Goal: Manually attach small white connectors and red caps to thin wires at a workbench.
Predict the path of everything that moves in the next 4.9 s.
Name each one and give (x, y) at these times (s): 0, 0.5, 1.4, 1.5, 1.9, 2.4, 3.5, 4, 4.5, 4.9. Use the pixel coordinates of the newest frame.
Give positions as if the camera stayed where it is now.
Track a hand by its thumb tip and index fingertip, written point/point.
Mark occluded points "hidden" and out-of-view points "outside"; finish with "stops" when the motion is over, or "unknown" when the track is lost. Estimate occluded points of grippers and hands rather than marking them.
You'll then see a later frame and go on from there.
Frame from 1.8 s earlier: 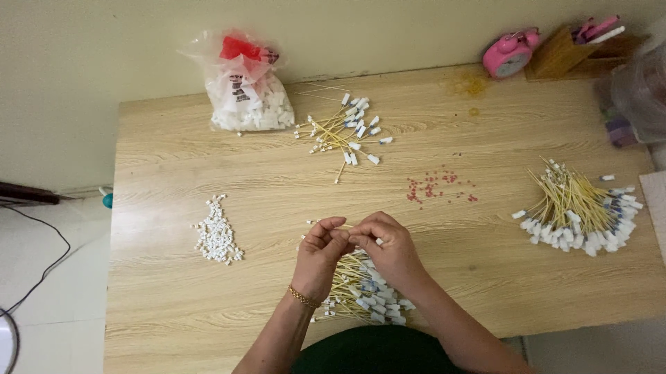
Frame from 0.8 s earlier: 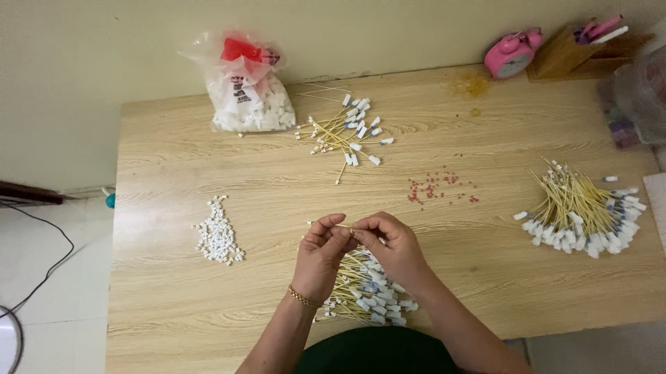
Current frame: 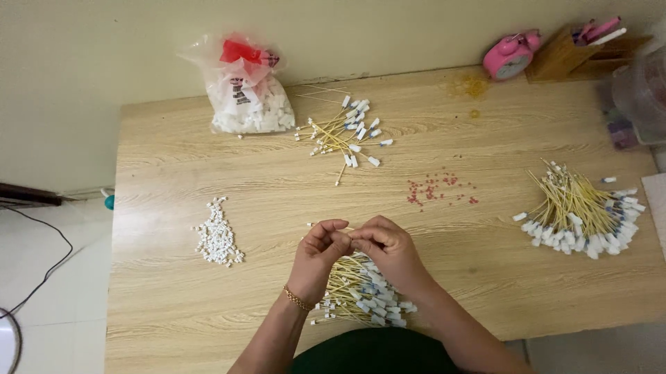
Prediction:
small bunch of yellow wires with white connectors: (344, 132) (344, 132) (353, 130) (356, 127) (366, 141) (359, 172) stops
left hand: (344, 237)/(345, 226) (346, 237)/(346, 222) (337, 149)/(333, 122) (353, 160)/(340, 116) (343, 162)/(345, 153) (313, 202)/(311, 186) (311, 183)/(312, 179) (329, 210)/(333, 211) (348, 225)/(347, 214) (354, 227)/(351, 215)
right hand: (354, 244)/(352, 238) (355, 239)/(350, 234) (359, 246)/(363, 235) (376, 237)/(377, 229) (433, 217)/(437, 211) (423, 208)/(428, 209) (397, 225)/(393, 217) (365, 231)/(365, 225) (365, 235)/(365, 228) (365, 237)/(365, 231)

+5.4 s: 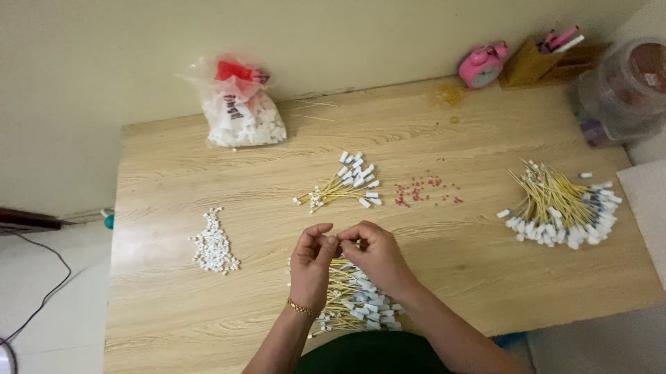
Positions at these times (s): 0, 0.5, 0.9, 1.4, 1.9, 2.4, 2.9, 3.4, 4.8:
yellow wire with white connector: hidden hidden hidden hidden (342, 200) (351, 224) (351, 230) (345, 238) hidden
left hand: (333, 239)/(332, 228) (316, 251)/(315, 249) (310, 212)/(307, 208) (320, 207)/(317, 205) (322, 205)/(323, 200) (344, 226)/(342, 213) (345, 229)/(344, 213) (338, 236)/(338, 222) (320, 210)/(314, 209)
right hand: (343, 243)/(342, 240) (403, 219)/(405, 218) (408, 217)/(414, 217) (412, 229)/(412, 228) (371, 217)/(367, 212) (357, 226)/(359, 219) (354, 233)/(354, 229) (348, 238)/(344, 234) (415, 226)/(420, 225)

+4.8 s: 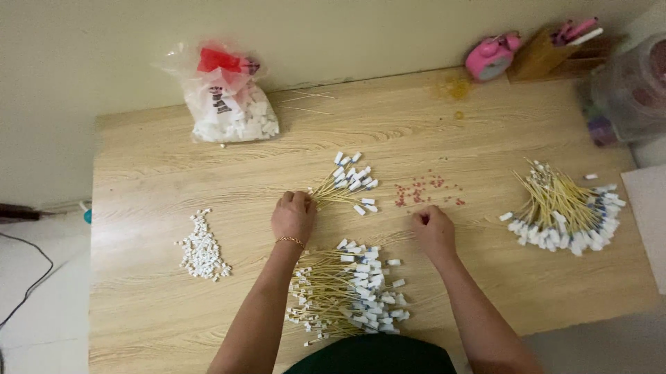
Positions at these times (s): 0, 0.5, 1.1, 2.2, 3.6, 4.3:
yellow wire with white connector: hidden hidden hidden (299, 189) (338, 233) (338, 235)
left hand: (314, 202)/(307, 201) (309, 200)/(305, 199) (307, 202)/(301, 199) (270, 199)/(268, 194) (328, 233)/(324, 212) (330, 235)/(327, 213)
right hand: (413, 217)/(418, 216) (407, 207)/(411, 205) (408, 218)/(405, 214) (367, 216)/(363, 210) (338, 236)/(337, 233) (343, 239)/(344, 233)

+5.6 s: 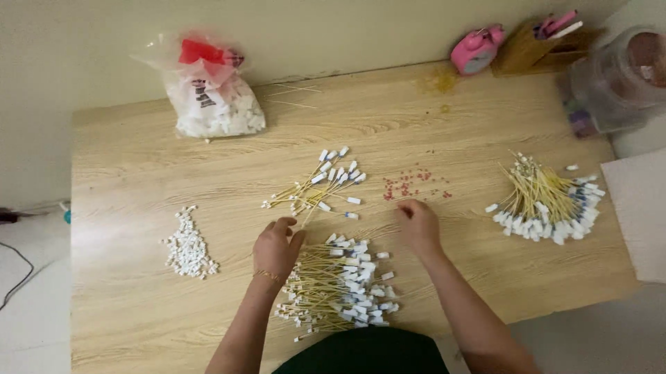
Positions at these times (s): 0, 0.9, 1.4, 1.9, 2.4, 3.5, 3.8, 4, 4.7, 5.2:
yellow wire with white connector: (315, 207) (323, 198) (335, 232) (339, 233) (339, 236) (338, 250) (332, 252) (339, 254) hidden hidden
left hand: (302, 232)/(293, 222) (303, 221)/(306, 217) (327, 226)/(328, 215) (332, 232)/(326, 213) (332, 233)/(328, 215) (331, 246)/(327, 222) (319, 254)/(318, 232) (312, 258)/(311, 241) (279, 207)/(278, 206) (284, 210)/(281, 209)
right hand: (395, 210)/(396, 206) (390, 211)/(391, 212) (351, 227)/(345, 223) (347, 232)/(344, 223) (344, 234)/(344, 229) (338, 248)/(339, 243) (330, 255)/(327, 252) (321, 259)/(319, 257) (393, 211)/(395, 206) (394, 205)/(397, 205)

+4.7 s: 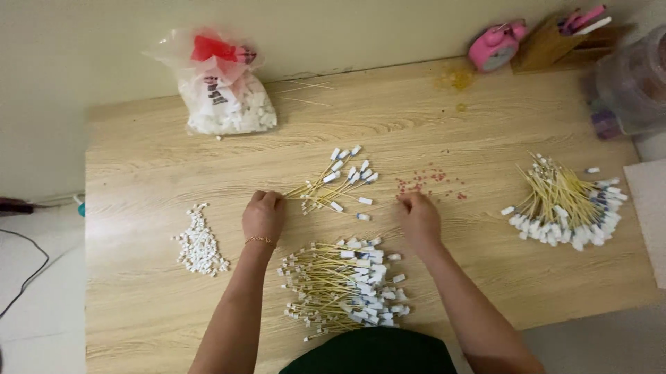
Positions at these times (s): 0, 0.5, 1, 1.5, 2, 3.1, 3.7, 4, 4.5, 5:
yellow wire with white connector: (304, 188) (308, 191) (311, 182) (344, 213) (348, 220) (344, 235) hidden hidden hidden hidden
left hand: (282, 199)/(280, 198) (287, 202)/(284, 201) (295, 198)/(293, 195) (334, 213)/(336, 205) (340, 220)/(340, 203) (321, 233)/(321, 220) (294, 210)/(293, 206) (305, 202)/(299, 196) (278, 191)/(275, 186) (288, 189)/(286, 187)
right hand: (397, 205)/(400, 200) (398, 199)/(401, 199) (394, 196)/(396, 193) (350, 220)/(352, 214) (354, 225)/(354, 221) (330, 238)/(329, 235) (399, 198)/(403, 202) (405, 206)/(409, 205) (409, 206)/(407, 204) (406, 208)/(403, 205)

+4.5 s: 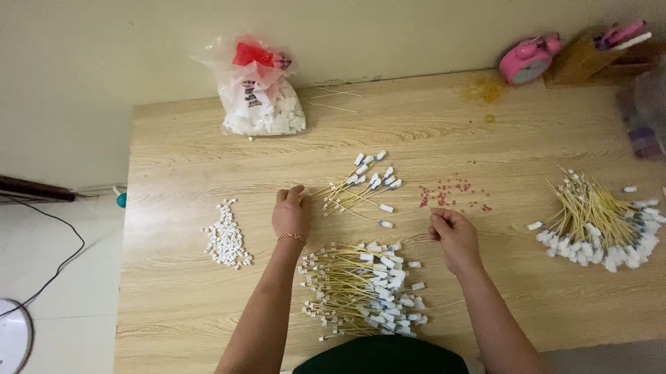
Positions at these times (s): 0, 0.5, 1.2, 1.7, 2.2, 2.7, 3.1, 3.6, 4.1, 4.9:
yellow wire with white connector: (327, 189) (335, 183) (337, 185) (357, 191) (375, 224) (377, 228) (369, 230) (374, 253) hidden hidden
left hand: (303, 193)/(301, 188) (313, 192)/(311, 190) (311, 191)/(308, 192) (333, 189)/(333, 185) (365, 224)/(362, 204) (369, 231)/(366, 209) (360, 233)/(358, 208) (323, 248)/(321, 240) (303, 203)/(300, 202) (328, 223)/(326, 219)
right hand: (434, 216)/(431, 215) (430, 219)/(427, 215) (422, 218)/(419, 213) (407, 215)/(401, 208) (382, 231)/(384, 225) (379, 240)/(381, 234) (373, 238)/(368, 235) (352, 250)/(353, 248) (436, 222)/(441, 218) (413, 215)/(421, 214)

